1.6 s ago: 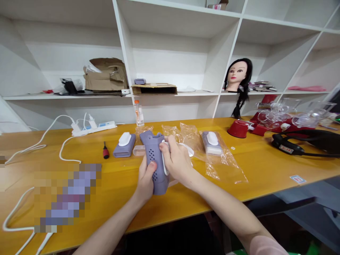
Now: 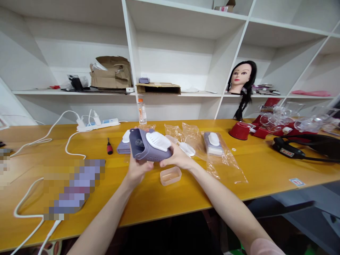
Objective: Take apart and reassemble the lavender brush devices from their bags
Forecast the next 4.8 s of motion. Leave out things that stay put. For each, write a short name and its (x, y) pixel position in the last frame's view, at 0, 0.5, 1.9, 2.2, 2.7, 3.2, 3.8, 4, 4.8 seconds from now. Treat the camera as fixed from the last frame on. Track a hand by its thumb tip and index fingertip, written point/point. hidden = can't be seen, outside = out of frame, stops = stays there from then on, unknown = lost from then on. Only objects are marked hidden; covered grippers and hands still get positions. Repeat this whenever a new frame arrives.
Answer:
lavender perforated device body: (149, 147) (155, 150) (157, 156) (156, 145) (148, 152) (147, 152) (147, 153) (147, 154) (152, 150)
white oval brush head: (158, 141) (161, 143) (163, 150) (161, 138) (156, 147) (156, 146) (155, 147) (155, 147) (163, 138)
left hand: (149, 157)/(140, 132) (145, 144)/(141, 135) (153, 148)/(152, 141) (133, 140)/(150, 136) (136, 143)/(147, 136) (137, 143)/(148, 137) (134, 143)/(146, 136) (136, 142)/(147, 137) (147, 143)/(149, 137)
right hand: (159, 165)/(156, 137) (165, 163)/(160, 136) (168, 167)/(160, 138) (163, 147)/(163, 137) (155, 150)/(159, 152) (157, 147)/(160, 154) (152, 150)/(155, 146) (152, 149)/(157, 152) (160, 133)/(162, 139)

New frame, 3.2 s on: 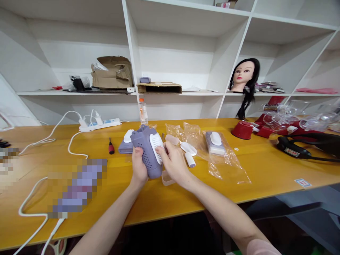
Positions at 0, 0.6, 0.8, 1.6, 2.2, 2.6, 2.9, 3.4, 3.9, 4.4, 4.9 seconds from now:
lavender perforated device body: (148, 152) (148, 153) (148, 154) (153, 150) (154, 164) (154, 164) (155, 163) (153, 152) (154, 158) (154, 156) (149, 156)
white oval brush head: (157, 147) (156, 147) (156, 147) (164, 138) (163, 155) (163, 155) (165, 152) (161, 148) (163, 151) (161, 150) (157, 148)
left hand: (138, 144)/(150, 137) (135, 144)/(147, 137) (137, 142)/(149, 137) (148, 143)/(150, 137) (154, 145)/(165, 144) (153, 145)/(162, 143) (154, 144)/(163, 143) (150, 146)/(149, 138) (147, 149)/(152, 142) (147, 150)/(148, 141) (141, 147)/(145, 138)
right hand: (158, 148)/(161, 154) (153, 151)/(156, 146) (153, 150)/(158, 152) (161, 133)/(163, 139) (167, 160)/(155, 149) (169, 157)/(155, 152) (171, 154)/(156, 151) (162, 154)/(164, 136) (160, 154)/(163, 140) (160, 148)/(161, 143) (156, 148)/(158, 141)

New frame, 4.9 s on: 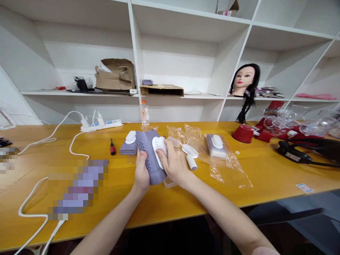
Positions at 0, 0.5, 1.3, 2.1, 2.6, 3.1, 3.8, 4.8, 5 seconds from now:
white oval brush head: (160, 150) (161, 150) (160, 149) (166, 147) (163, 148) (162, 150) (163, 151) (160, 149) (162, 151)
right hand: (158, 149)/(161, 143) (160, 148)/(162, 143) (160, 146)/(161, 149) (164, 142)/(163, 148) (164, 140)/(163, 147) (163, 142)/(162, 148) (163, 144)/(163, 148) (159, 148)/(162, 140) (162, 147)/(163, 143)

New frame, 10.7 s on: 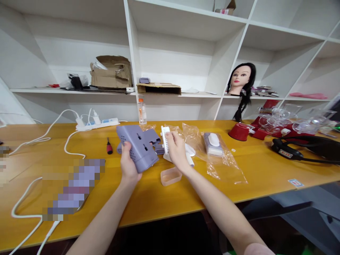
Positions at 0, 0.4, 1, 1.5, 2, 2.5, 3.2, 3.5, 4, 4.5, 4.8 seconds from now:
lavender perforated device body: hidden (101, 142) (136, 147) (152, 153) (153, 153) (150, 152) (152, 153) (151, 154) (152, 157) (151, 155) (152, 154)
white oval brush head: (166, 140) (144, 173) (147, 177) stops
white oval brush head: (190, 149) (190, 149) hidden hidden (180, 137) (159, 149) stops
right hand: (167, 132)/(165, 141) (140, 175)/(146, 171) (178, 146)/(176, 147) (184, 147)/(182, 143) (179, 134)/(177, 132) (161, 142)/(156, 141) (160, 144)/(156, 138) (156, 147)/(157, 139) (159, 146)/(159, 141) stops

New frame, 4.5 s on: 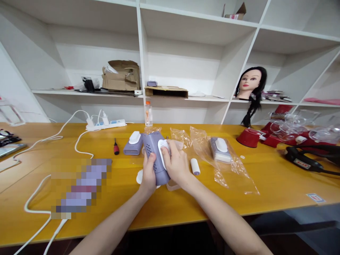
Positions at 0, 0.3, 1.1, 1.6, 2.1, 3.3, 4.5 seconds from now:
left hand: (152, 151)/(153, 143) (153, 149)/(151, 141) (156, 152)/(157, 144) (153, 149)/(150, 138) (149, 150)/(150, 140) (150, 146)/(152, 139) (150, 143)/(159, 141)
right hand: (164, 148)/(164, 144) (164, 149)/(164, 145) (166, 149)/(166, 147) (162, 149)/(163, 149) (161, 150)/(163, 147) (166, 145)/(164, 142) (167, 160)/(158, 150)

